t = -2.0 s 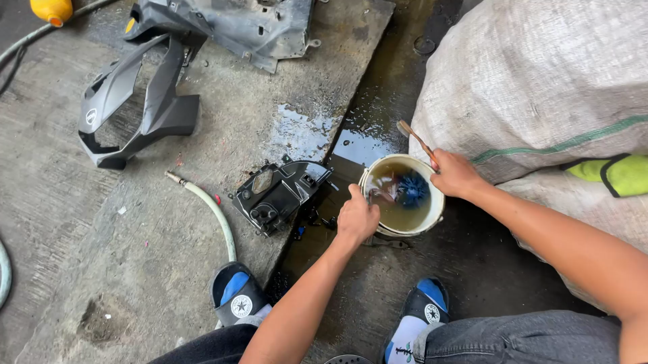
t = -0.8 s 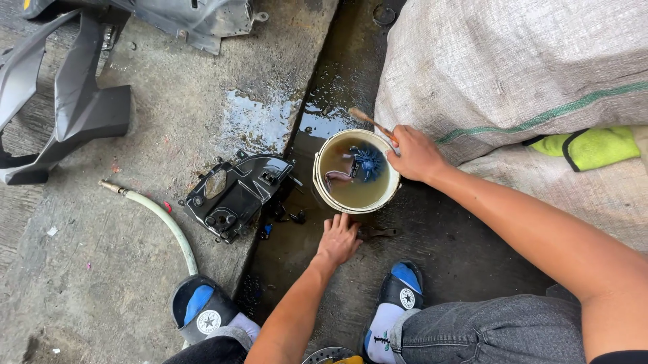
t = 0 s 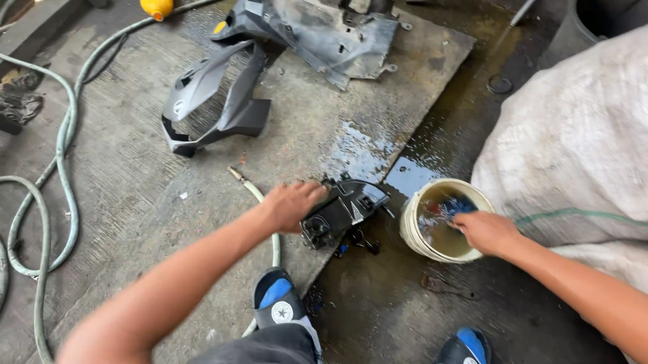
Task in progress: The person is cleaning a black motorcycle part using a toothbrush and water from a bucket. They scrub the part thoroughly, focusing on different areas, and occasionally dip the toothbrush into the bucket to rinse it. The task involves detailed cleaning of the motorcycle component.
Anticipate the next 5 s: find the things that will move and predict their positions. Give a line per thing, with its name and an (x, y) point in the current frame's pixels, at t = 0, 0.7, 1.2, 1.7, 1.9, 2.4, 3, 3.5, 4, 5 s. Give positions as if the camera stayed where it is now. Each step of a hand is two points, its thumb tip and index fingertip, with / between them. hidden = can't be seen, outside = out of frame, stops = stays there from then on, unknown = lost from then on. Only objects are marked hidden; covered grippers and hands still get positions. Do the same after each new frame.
orange-brown toothbrush: (453, 222) (356, 232) (358, 238) (359, 238) (350, 226) (354, 235) (340, 218) (329, 212) (326, 215) (336, 212)
left hand: (294, 231)/(322, 188) (310, 255)/(314, 199) (311, 254)/(315, 199) (314, 254)/(316, 200) (314, 254)/(317, 201) (315, 253)/(312, 206) (321, 241)/(300, 199) stops
right hand: (465, 228)/(458, 229) (370, 251)/(369, 242) (369, 255)/(367, 253) (368, 257)/(367, 256) (359, 241)/(358, 242) (364, 249)/(363, 249) (359, 221)/(358, 216) (341, 204)/(342, 203) (341, 212)/(344, 208) (351, 203)/(352, 205)

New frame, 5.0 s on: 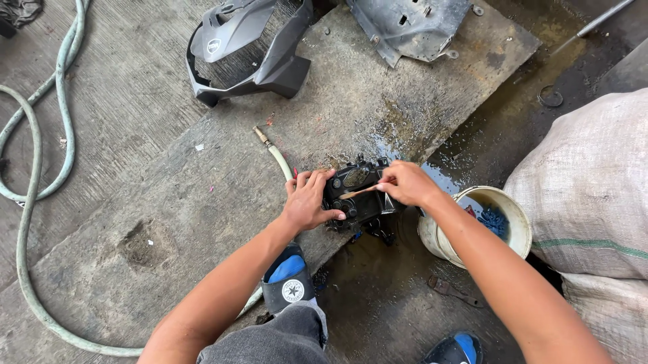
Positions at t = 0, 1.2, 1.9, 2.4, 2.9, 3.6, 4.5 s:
orange-brown toothbrush: (363, 191) (361, 188) (368, 184) (366, 173) (365, 167) (362, 168) (355, 171)
right hand: (382, 186)/(383, 188) (379, 187)/(381, 184) (386, 178)/(389, 177) (380, 169)/(384, 166) (382, 162)/(386, 161) (380, 166)/(383, 164) (375, 169)/(378, 166)

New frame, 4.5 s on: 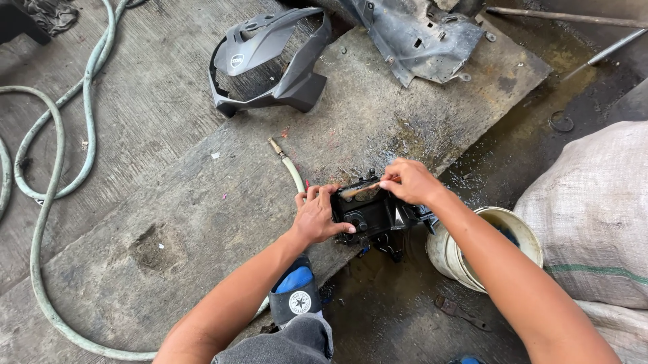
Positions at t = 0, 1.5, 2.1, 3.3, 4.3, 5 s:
orange-brown toothbrush: (364, 188) (358, 205) (381, 180) (378, 182) (409, 187) (416, 186)
right hand: (384, 187)/(387, 185) (374, 200)/(379, 201) (401, 182)/(405, 181) (397, 186)/(399, 184) (426, 193)/(430, 191) (439, 187)/(443, 189)

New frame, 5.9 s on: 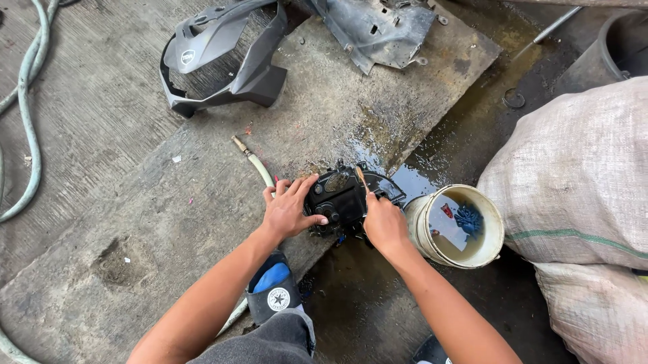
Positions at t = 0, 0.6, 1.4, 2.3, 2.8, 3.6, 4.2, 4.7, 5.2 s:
black plastic motorcycle part: (351, 198) (353, 199) (353, 200) (353, 200) (353, 179) stops
orange-brown toothbrush: (363, 183) (368, 188) (363, 181) (381, 190) (369, 192) (337, 220) (345, 216) (365, 216) (355, 222)
left hand: (327, 223)/(315, 175) (328, 223)/(317, 176) (328, 224)/(316, 177) (327, 179)/(327, 179) (316, 190)/(318, 186) (325, 208)/(313, 196) (327, 209)/(316, 193) (327, 207)/(317, 196) (327, 208)/(316, 200)
right hand: (375, 208)/(372, 197) (379, 214)/(374, 206) (369, 205)/(367, 196) (387, 218)/(386, 204) (377, 221)/(375, 206) (334, 254)/(339, 239) (347, 248)/(352, 229) (365, 245)/(364, 233) (358, 254)/(354, 240)

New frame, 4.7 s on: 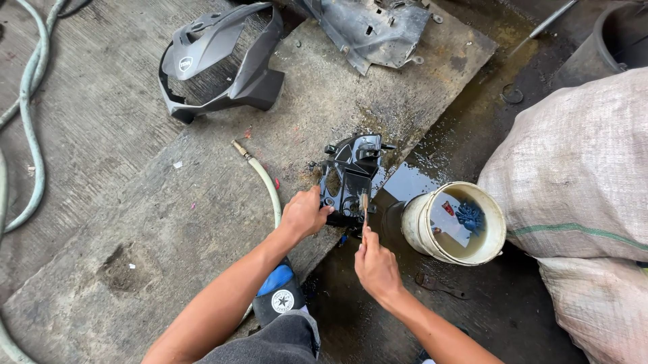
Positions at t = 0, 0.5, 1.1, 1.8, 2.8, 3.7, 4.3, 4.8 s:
orange-brown toothbrush: (366, 215) (356, 221) (349, 231) (359, 211) (406, 191) (467, 230) (372, 228) (366, 213)
left hand: (328, 208)/(317, 196) (328, 209)/(317, 200) (328, 205)/(316, 195) (330, 208)/(318, 198) (326, 205)/(314, 192) (320, 207)/(322, 175) (324, 207)/(319, 168) (324, 208)/(316, 171)
right hand: (366, 244)/(365, 232) (360, 254)/(356, 239) (361, 260)/(357, 242) (367, 241)/(363, 223) (424, 217)/(408, 202) (478, 231)/(476, 239) (379, 260)/(374, 233) (374, 247)/(371, 222)

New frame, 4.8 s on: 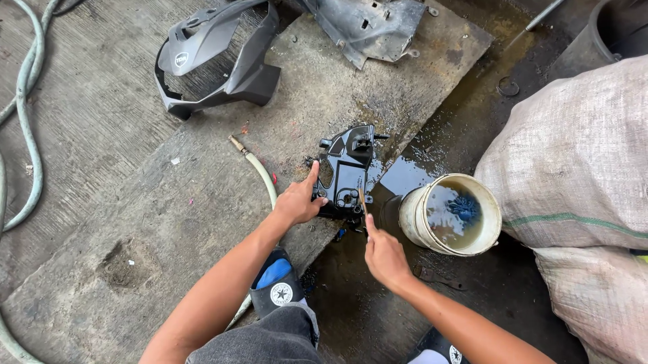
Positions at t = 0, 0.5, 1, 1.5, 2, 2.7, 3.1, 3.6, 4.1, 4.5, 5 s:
orange-brown toothbrush: (364, 206) (366, 202) (366, 207) (369, 211) (367, 215) (364, 197) (365, 208) (364, 210) (368, 241) (349, 216) (352, 218)
right hand: (373, 239)/(369, 215) (372, 235)/(370, 210) (378, 240)/(371, 216) (381, 244)/(375, 221) (378, 250)/(371, 224) (372, 228)/(366, 204) (372, 240)/(370, 215) (363, 242)/(367, 217) (386, 259)/(376, 242) (371, 227)/(359, 216) (371, 228)/(367, 222)

